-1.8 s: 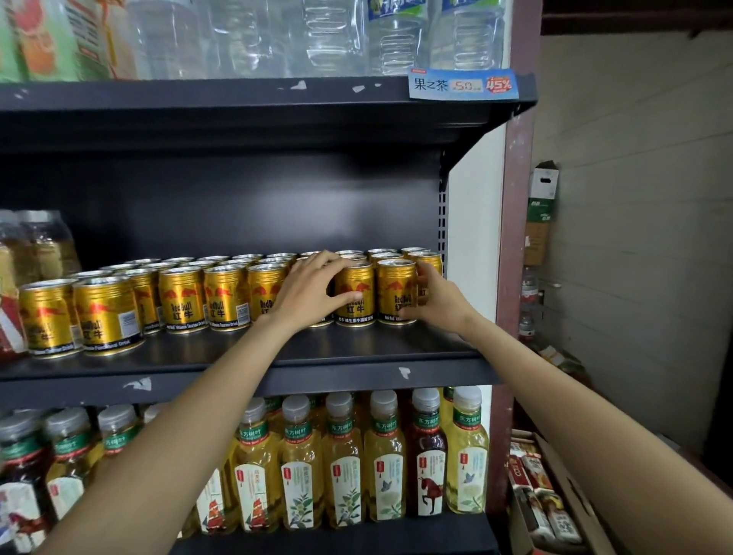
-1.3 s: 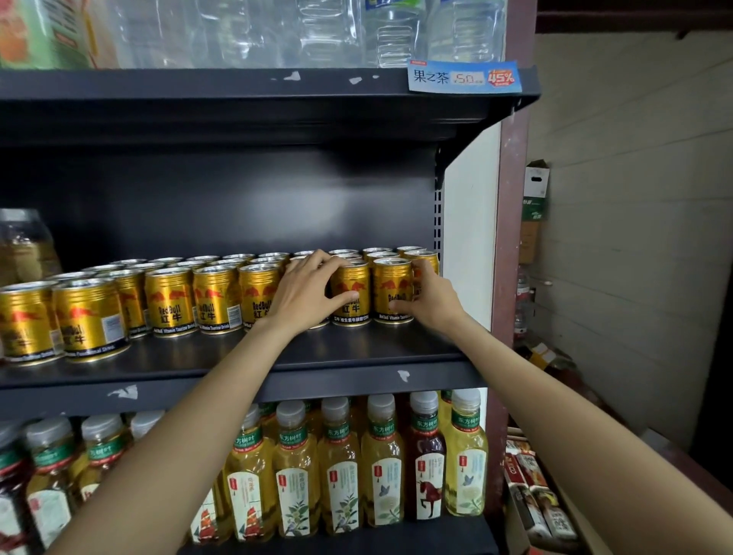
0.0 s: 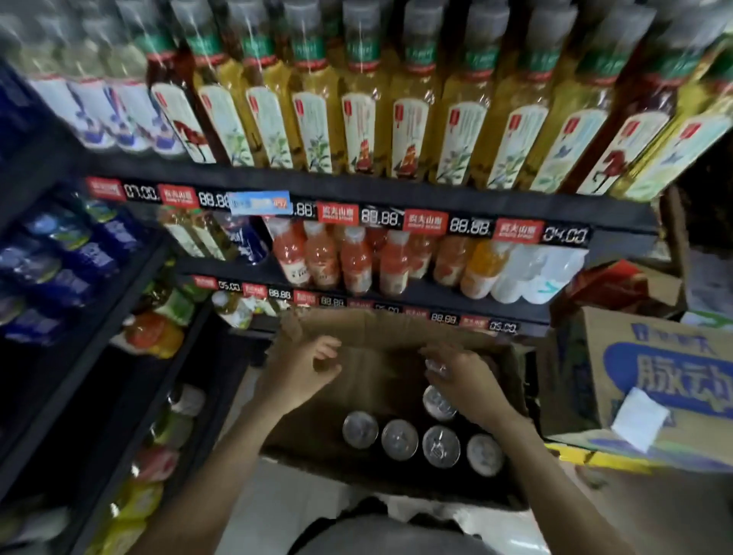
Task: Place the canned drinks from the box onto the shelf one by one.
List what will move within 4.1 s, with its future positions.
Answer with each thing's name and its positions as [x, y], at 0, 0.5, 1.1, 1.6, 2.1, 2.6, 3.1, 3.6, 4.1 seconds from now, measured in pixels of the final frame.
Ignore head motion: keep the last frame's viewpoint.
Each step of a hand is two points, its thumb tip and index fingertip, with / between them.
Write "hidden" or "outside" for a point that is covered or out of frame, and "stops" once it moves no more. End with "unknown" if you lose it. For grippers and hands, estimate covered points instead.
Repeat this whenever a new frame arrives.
gold Red Bull can: [360, 429] [361, 429] [316, 339] [268, 124] outside outside outside outside outside
gold Red Bull can: [400, 439] [394, 439] [388, 355] [394, 155] outside outside outside outside outside
left hand: [341, 369]/[342, 348] [355, 458]/[373, 405] [321, 325]/[329, 303] [287, 90]/[289, 70] outside outside outside outside outside
right hand: [427, 370]/[419, 349] [412, 478]/[398, 426] [406, 347]/[417, 322] [407, 127]/[426, 91] unknown

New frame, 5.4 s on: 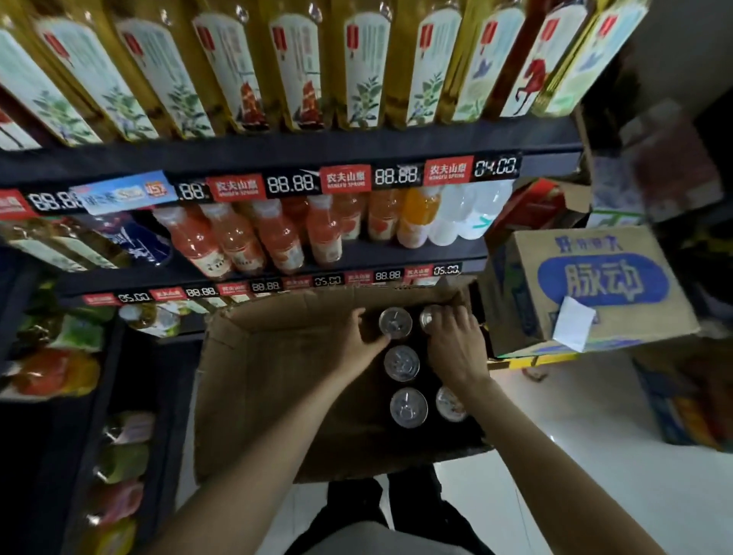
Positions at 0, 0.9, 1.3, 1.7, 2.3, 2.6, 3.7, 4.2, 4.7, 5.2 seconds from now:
gold Red Bull can: [394, 324] [353, 299] [316, 221] hidden hidden hidden hidden hidden hidden hidden
gold Red Bull can: [432, 320] [430, 302] [454, 234] hidden hidden hidden hidden hidden hidden hidden
left hand: [389, 337]/[368, 312] [372, 299]/[347, 263] [317, 170]/[300, 153] unknown
right hand: [440, 340]/[437, 320] [427, 307]/[454, 276] [455, 182]/[442, 160] unknown

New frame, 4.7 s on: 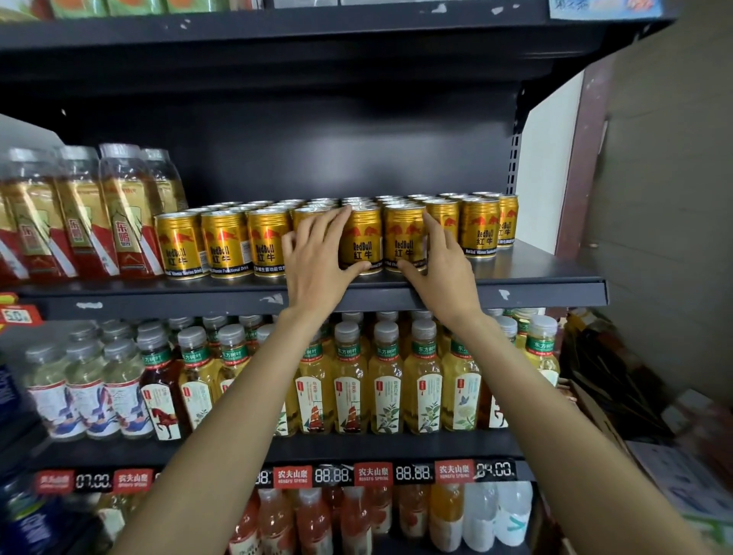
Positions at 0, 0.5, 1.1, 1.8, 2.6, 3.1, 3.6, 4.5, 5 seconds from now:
gold Red Bull can: outside outside outside outside [433, 286] [462, 239] [454, 239] [451, 237] [446, 236]
gold Red Bull can: outside outside outside outside [515, 285] [505, 238] [500, 238] [491, 236] [491, 237]
left hand: [373, 258]/[345, 203] [369, 535]/[373, 525] outside outside [445, 259]/[431, 244] [484, 214]/[439, 195] [473, 246]/[446, 196] [472, 239]/[450, 195] [456, 478]/[461, 467]
right hand: [400, 257]/[427, 211] outside outside outside [535, 247]/[505, 231] [518, 206]/[520, 189] [498, 245]/[526, 201] [506, 243]/[536, 196] [527, 480]/[515, 463]

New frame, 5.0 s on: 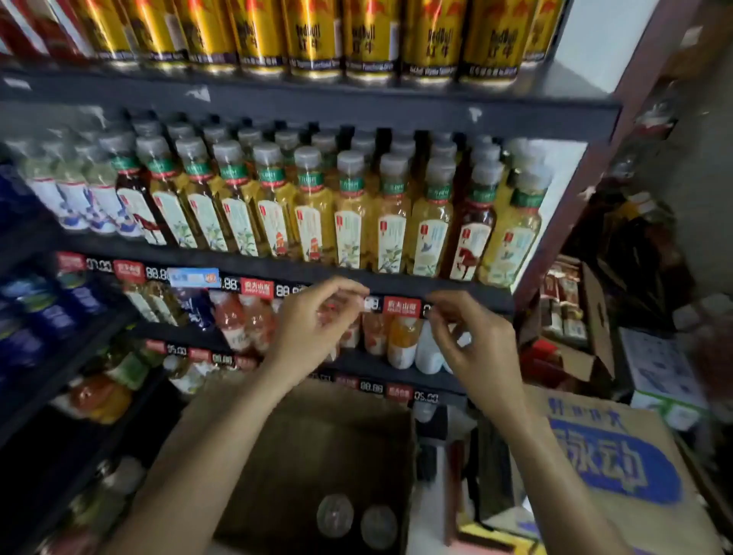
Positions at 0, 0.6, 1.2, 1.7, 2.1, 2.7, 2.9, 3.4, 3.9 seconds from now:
gold Red Bull can: [334, 516] [334, 518] [308, 452] [314, 346] [377, 198] outside [555, 13] [598, 26] [570, 26]
gold Red Bull can: [379, 528] [371, 528] [364, 467] [401, 374] [522, 240] outside outside outside outside
left hand: [362, 299]/[371, 292] [326, 540]/[346, 487] [319, 458]/[313, 421] [323, 315]/[328, 304] [395, 171]/[388, 131] outside outside outside [542, 11]/outside
right hand: [431, 312]/[428, 298] [367, 535]/[373, 494] [356, 481]/[382, 444] [420, 345]/[425, 333] [534, 184]/[550, 187] outside outside [574, 54]/outside [552, 47]/outside

